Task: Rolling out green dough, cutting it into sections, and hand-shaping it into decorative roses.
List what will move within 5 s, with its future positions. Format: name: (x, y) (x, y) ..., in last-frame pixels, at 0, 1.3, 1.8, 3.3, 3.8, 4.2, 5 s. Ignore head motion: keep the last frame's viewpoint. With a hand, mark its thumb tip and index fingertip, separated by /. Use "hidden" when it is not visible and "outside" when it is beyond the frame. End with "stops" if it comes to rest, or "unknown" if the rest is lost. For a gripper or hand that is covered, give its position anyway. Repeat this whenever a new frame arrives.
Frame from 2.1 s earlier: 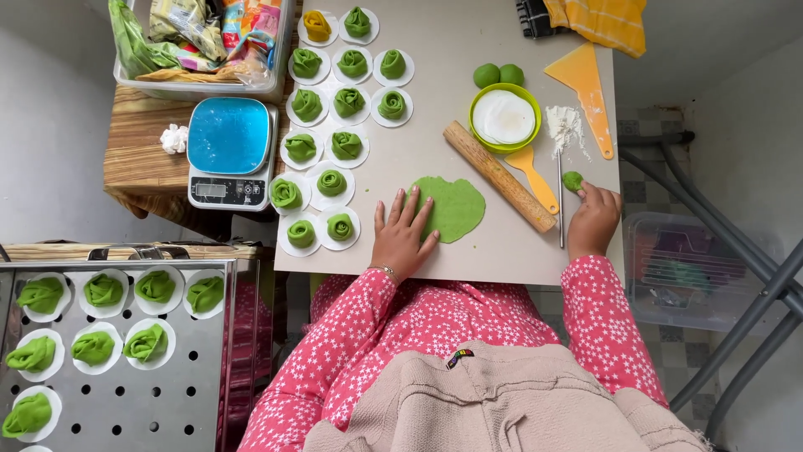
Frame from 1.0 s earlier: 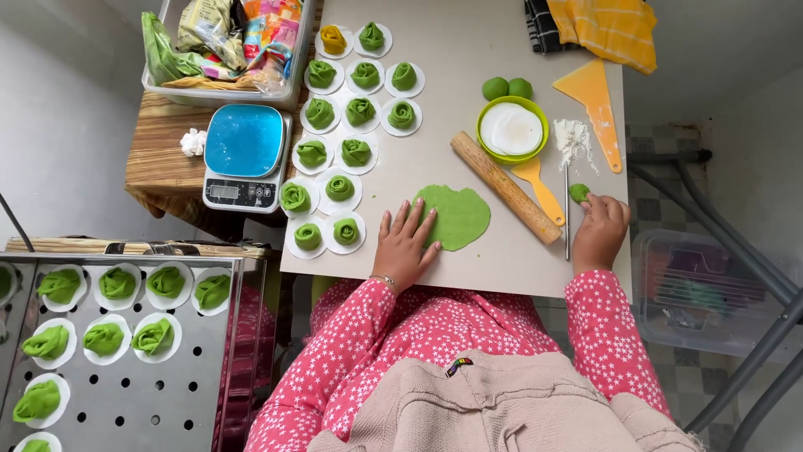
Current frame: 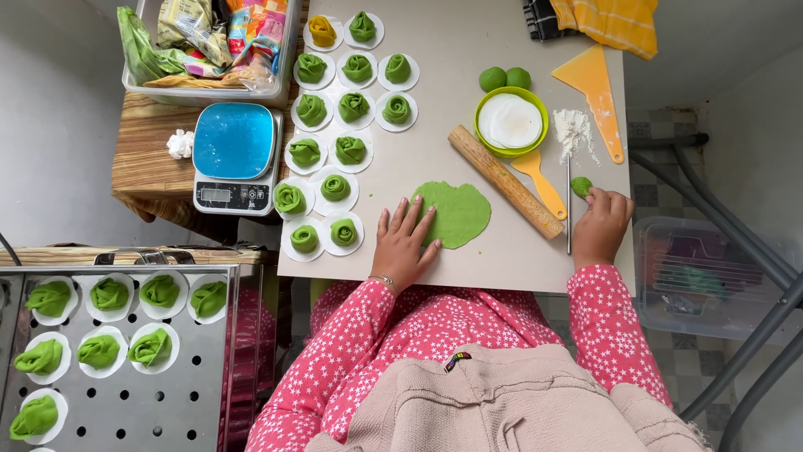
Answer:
right hand: (594, 197)/(590, 195) (603, 198)/(602, 197) (605, 197)/(608, 192) (579, 197)/(580, 192) (443, 217)/(447, 213) (444, 219)/(448, 214) (470, 220)/(450, 212)

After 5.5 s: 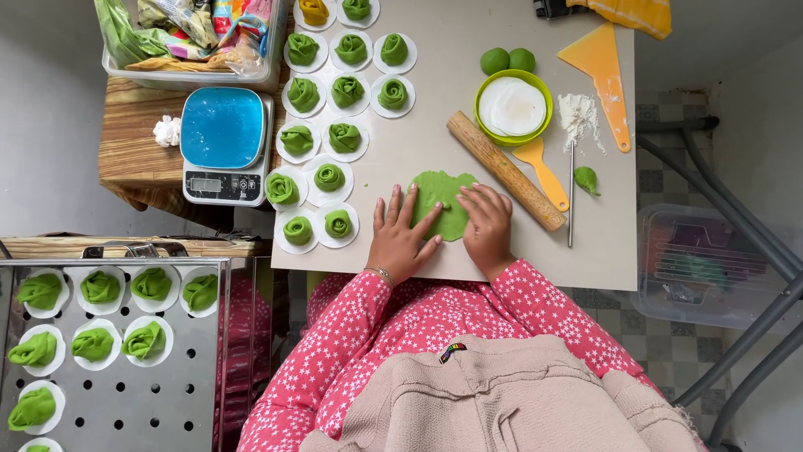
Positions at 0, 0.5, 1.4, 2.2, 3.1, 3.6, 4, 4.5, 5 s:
small yellow plastic scraper: (542, 169) (542, 169) (542, 169) (543, 169) (497, 191) (476, 203) (469, 200) (462, 200) (471, 201)
left hand: (440, 238)/(440, 206) (431, 229)/(418, 195) (429, 228)/(414, 194) (412, 225)/(398, 196) (418, 227)/(402, 196) stops
right hand: (478, 211)/(456, 198) (488, 207)/(467, 194) (531, 180)/(531, 171) (546, 194)/(561, 185) (520, 183)/(522, 184) (489, 193)/(492, 199) (476, 195)/(483, 195) (468, 197)/(474, 197) (487, 195)/(487, 197)

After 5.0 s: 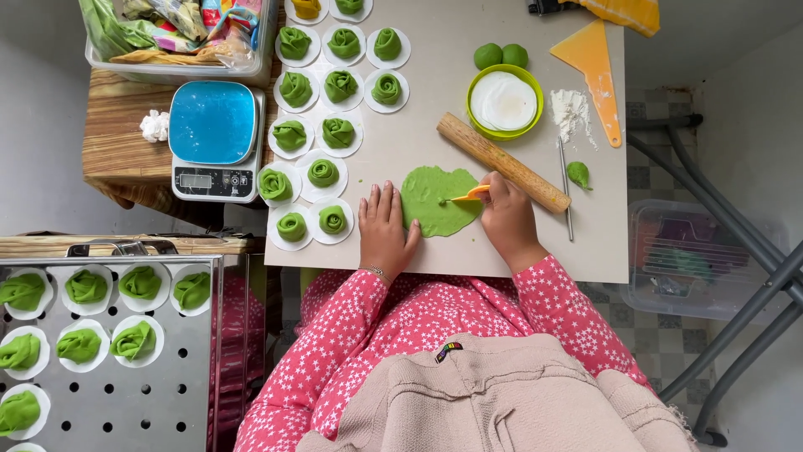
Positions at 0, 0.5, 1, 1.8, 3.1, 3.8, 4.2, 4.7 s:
small yellow plastic scraper: (470, 195) (513, 189) (530, 186) (462, 176) (447, 135) (424, 188) (422, 191) (394, 201)
left hand: (415, 222)/(397, 191) (415, 223)/(398, 190) (416, 224)/(397, 191) (416, 223)/(397, 191) (415, 225)/(395, 195) (420, 228)/(387, 194) (418, 228)/(386, 196) (416, 233)/(374, 194)
right hand: (483, 189)/(483, 192) (522, 185)/(526, 190) (547, 179)/(549, 179) (467, 174)/(474, 158) (450, 133)/(448, 122) (426, 181)/(424, 183) (422, 184)/(426, 189) (392, 201)/(396, 202)

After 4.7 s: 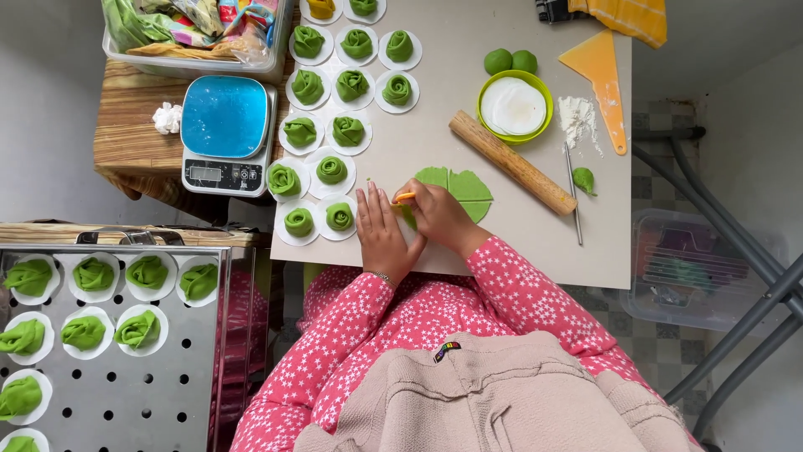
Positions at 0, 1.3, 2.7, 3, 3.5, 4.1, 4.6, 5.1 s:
small yellow plastic scraper: (403, 198) (466, 219) (514, 230) (526, 231) (550, 229) stops
left hand: (422, 232)/(381, 193) (426, 227)/(394, 189) (426, 227)/(398, 190) (430, 231)/(421, 193) (437, 227)/(431, 193) (441, 231)/(427, 192) (440, 230)/(429, 195) (423, 222)/(406, 189)
right hand: (401, 199)/(404, 200) (473, 207)/(468, 210) (512, 234)/(506, 232) (506, 256)/(507, 244) (495, 233)/(491, 228) (512, 223)/(507, 214) (493, 221)/(494, 201) (494, 218)/(495, 196)

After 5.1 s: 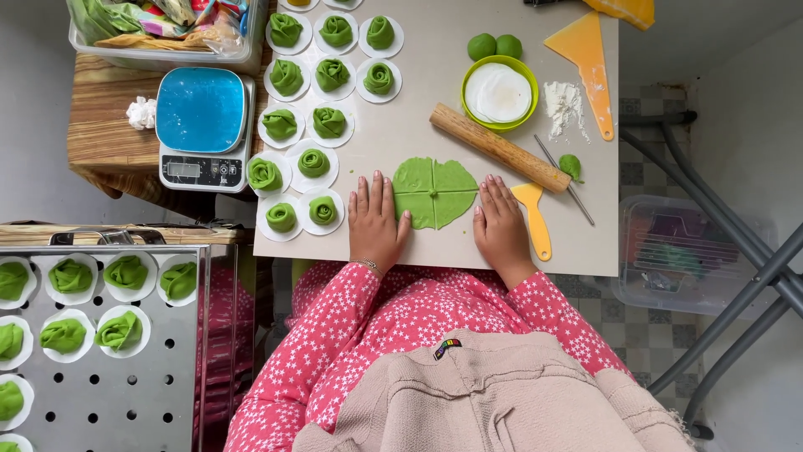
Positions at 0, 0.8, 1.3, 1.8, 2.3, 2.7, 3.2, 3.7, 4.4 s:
left hand: (407, 214)/(389, 181) (390, 212)/(383, 184) (391, 212)/(383, 184) (391, 213)/(383, 184) (436, 233)/(437, 222) (416, 218)/(418, 204) stops
right hand: (479, 208)/(480, 186) (480, 210)/(478, 191) (474, 215)/(473, 195) (469, 218)/(467, 196) (469, 205)/(471, 189) (474, 194)/(480, 181) (460, 174)/(467, 161) (453, 171)/(460, 160) (449, 173)/(449, 162)

